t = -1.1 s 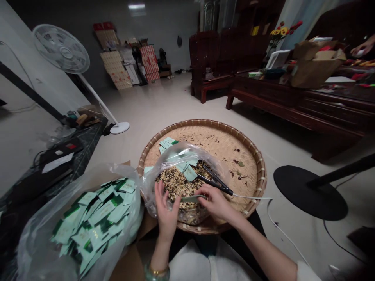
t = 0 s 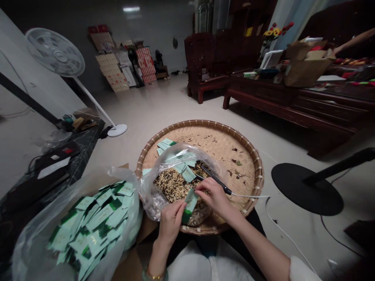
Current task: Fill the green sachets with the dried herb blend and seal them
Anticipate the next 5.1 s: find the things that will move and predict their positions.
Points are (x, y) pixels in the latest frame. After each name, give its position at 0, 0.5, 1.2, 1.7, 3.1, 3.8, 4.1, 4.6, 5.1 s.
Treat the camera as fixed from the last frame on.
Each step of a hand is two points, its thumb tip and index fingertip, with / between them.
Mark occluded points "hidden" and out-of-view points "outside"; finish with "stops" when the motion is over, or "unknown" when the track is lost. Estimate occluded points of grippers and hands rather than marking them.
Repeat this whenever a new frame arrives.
green sachet: (190, 205) (189, 207) (189, 207) (190, 195) (153, 184) (156, 193) (158, 194) (159, 194) (163, 193)
left hand: (185, 205)/(190, 201) (185, 205)/(189, 204) (175, 196)/(171, 186) (190, 209)/(190, 191) (160, 186)/(148, 175) (163, 199)/(151, 183) (164, 201)/(153, 184) (167, 201)/(156, 184) (169, 201)/(159, 184)
right hand: (196, 190)/(196, 193) (193, 200)/(194, 204) (190, 207)/(184, 211) (194, 194)/(186, 200) (191, 190)/(178, 180) (189, 198)/(181, 184) (187, 205)/(177, 188) (187, 210)/(176, 190) (188, 205)/(180, 194)

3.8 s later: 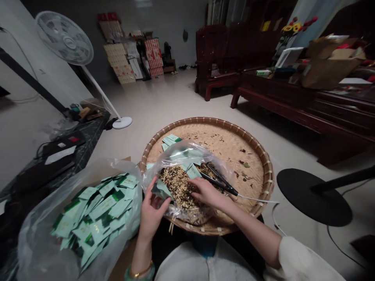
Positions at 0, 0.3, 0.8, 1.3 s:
left hand: (169, 196)/(157, 178) (170, 198)/(159, 179) (172, 198)/(162, 180) (175, 199)/(165, 180)
right hand: (194, 196)/(187, 182) (191, 203)/(182, 186) (192, 208)/(181, 187) (192, 204)/(184, 192)

